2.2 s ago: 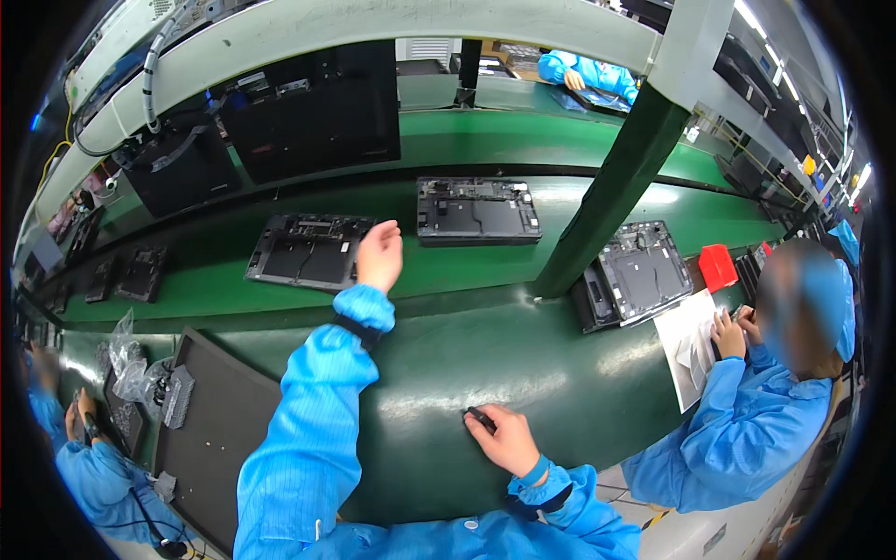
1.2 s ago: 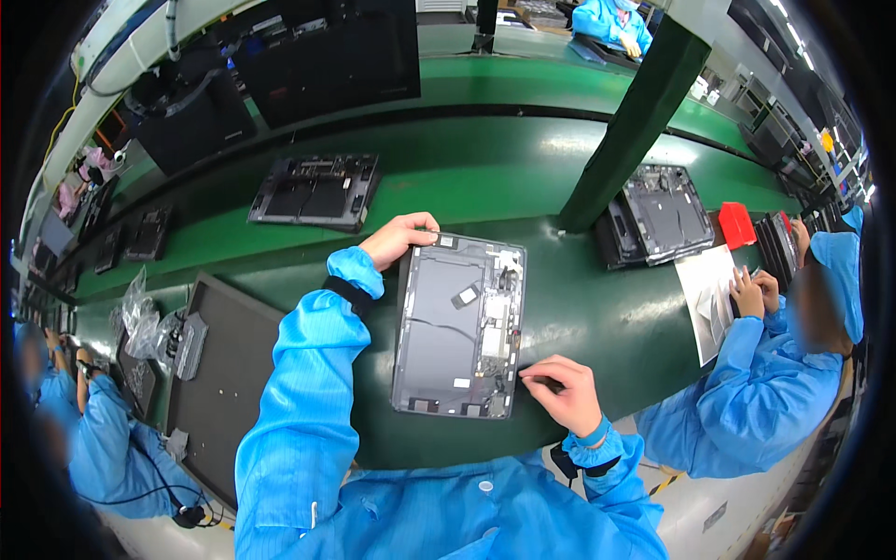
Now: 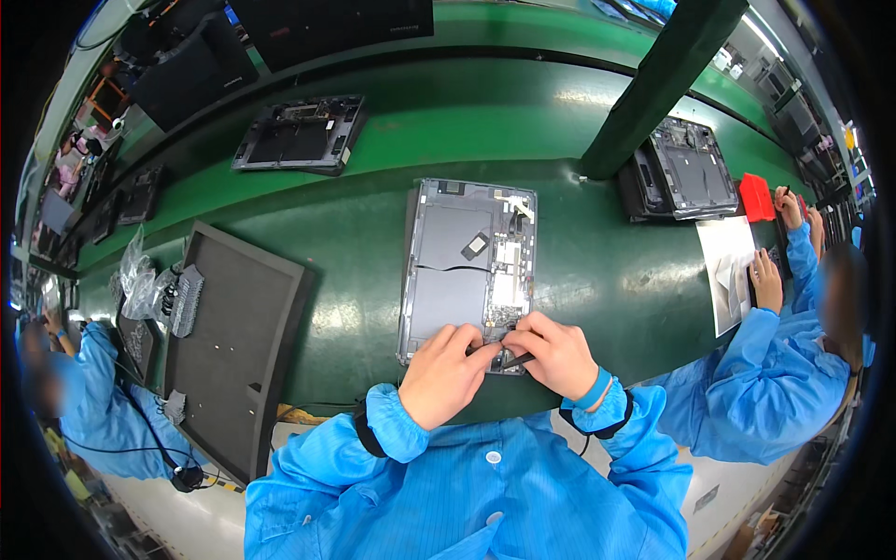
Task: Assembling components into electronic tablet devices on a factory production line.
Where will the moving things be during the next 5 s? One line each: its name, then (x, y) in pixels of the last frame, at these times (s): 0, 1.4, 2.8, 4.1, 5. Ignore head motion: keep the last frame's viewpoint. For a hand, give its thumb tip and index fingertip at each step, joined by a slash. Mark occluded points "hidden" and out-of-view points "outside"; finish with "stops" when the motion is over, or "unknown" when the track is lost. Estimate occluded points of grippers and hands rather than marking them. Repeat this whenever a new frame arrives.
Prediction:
black tweezers: (519, 360) (542, 332) (517, 326) (549, 284) (554, 275)
small gray antenna with wire: hidden hidden hidden (194, 279) (221, 234)
left hand: (479, 367)/(499, 345) (486, 356)/(508, 332) (487, 371)/(486, 342) (196, 291)/(186, 283) (213, 245)/(211, 231)
right hand: (520, 351)/(513, 340) (523, 330)/(531, 318) (533, 337)/(524, 330) (555, 286)/(554, 275) (548, 277)/(550, 266)

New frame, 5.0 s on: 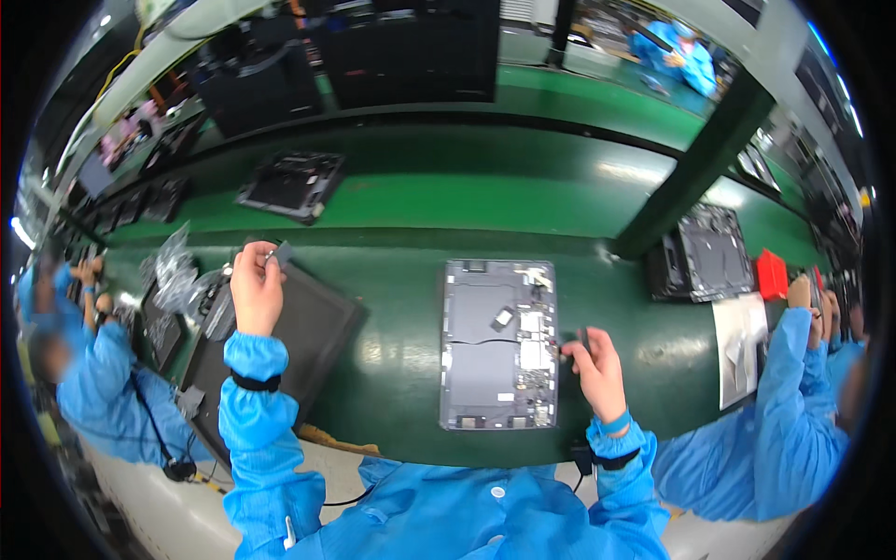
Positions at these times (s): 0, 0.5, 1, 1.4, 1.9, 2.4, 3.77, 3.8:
black tweezers: (581, 343) (565, 305) (593, 332) (593, 324) (593, 319) (585, 319) (589, 312) (589, 312)
small gray antenna with wire: (280, 253) (477, 295) hidden hidden hidden hidden hidden hidden
left hand: (270, 261)/(270, 248) (471, 293)/(473, 271) (530, 296)/(537, 280) (532, 312)/(540, 302) (537, 305)/(545, 295) (539, 329)/(539, 322) stops
right hand: (575, 344)/(578, 335) (549, 310)/(564, 295) (603, 306)/(590, 313) (580, 326)/(583, 316) (580, 317)/(579, 312) (576, 315)/(572, 313) (579, 307)/(578, 306) (578, 307)/(578, 306)

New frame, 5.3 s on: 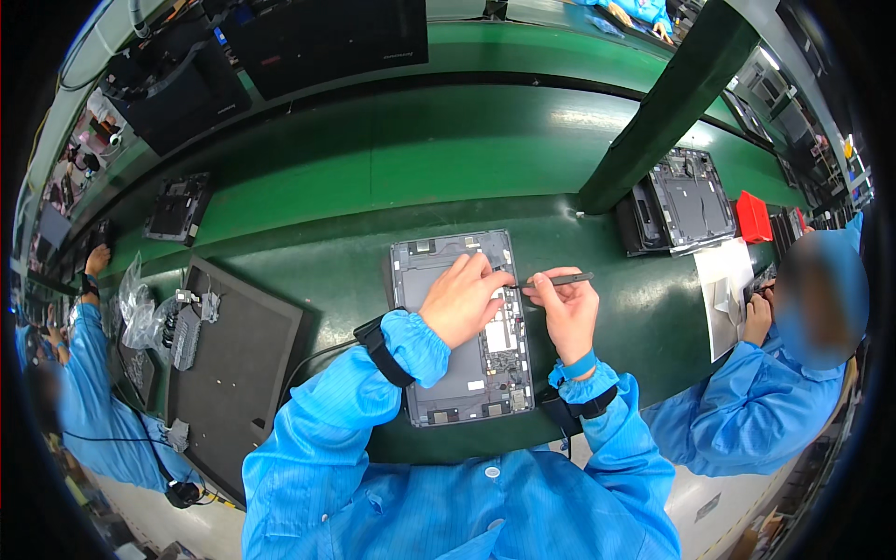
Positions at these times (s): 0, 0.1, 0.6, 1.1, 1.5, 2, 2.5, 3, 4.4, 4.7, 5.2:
open tablet chassis: (461, 329) (461, 329) (461, 329) (461, 329) (461, 329) (461, 329) (441, 273) (395, 131) (287, 187) stops
black tweezers: (554, 281) (556, 280) (538, 300) (525, 292) (515, 286) (542, 296) (518, 287) (526, 304) (540, 297) (548, 299) (540, 302)
left hand: (497, 301)/(509, 281) (497, 301)/(509, 281) (494, 300)/(505, 281) (494, 301)/(505, 281) (496, 300)/(508, 279) (442, 286)/(437, 264) (398, 244)/(390, 234) (404, 136)/(402, 145) (366, 333)/(361, 329) (206, 416)/(206, 418) (195, 414)/(175, 435)
right hand: (538, 277)/(543, 273) (537, 276)/(542, 273) (540, 300)/(534, 288) (539, 299)/(529, 289) (540, 296)/(523, 285) (541, 302)/(536, 292) (517, 294)/(510, 274) (526, 287)/(520, 270) (534, 278)/(526, 260) (543, 280)/(534, 262) (538, 285)/(527, 266)

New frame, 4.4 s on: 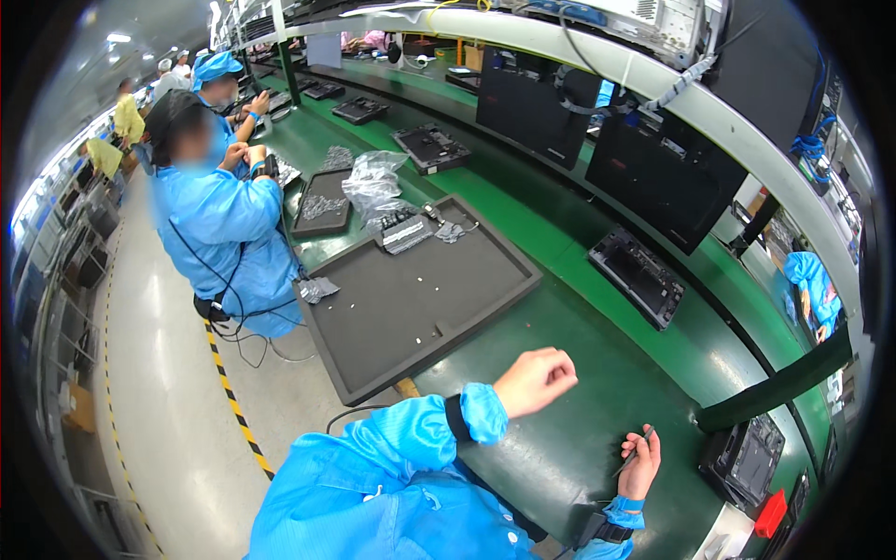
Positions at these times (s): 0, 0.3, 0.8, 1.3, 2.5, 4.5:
bunch of gray antenna pieces: (318, 290) (318, 290) (322, 292) (325, 294) (506, 278) (502, 286)
left hand: (568, 375)/(564, 371) (391, 301)/(382, 301) (330, 280)/(293, 269) (329, 288)/(299, 265) (505, 289)/(495, 250) (469, 268)/(471, 263)

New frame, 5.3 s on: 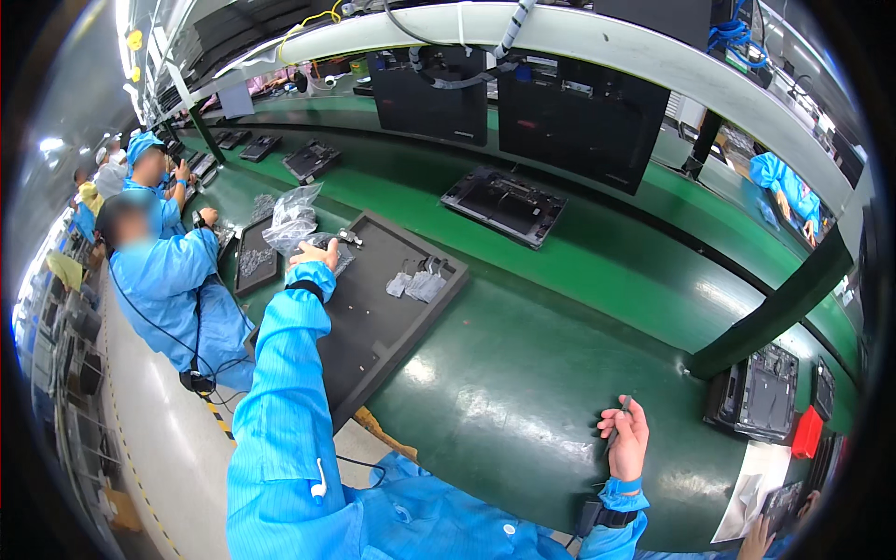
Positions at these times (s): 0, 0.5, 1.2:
left hand: (334, 241)/(298, 244) (334, 260)/(326, 245) (338, 253)/(292, 227)

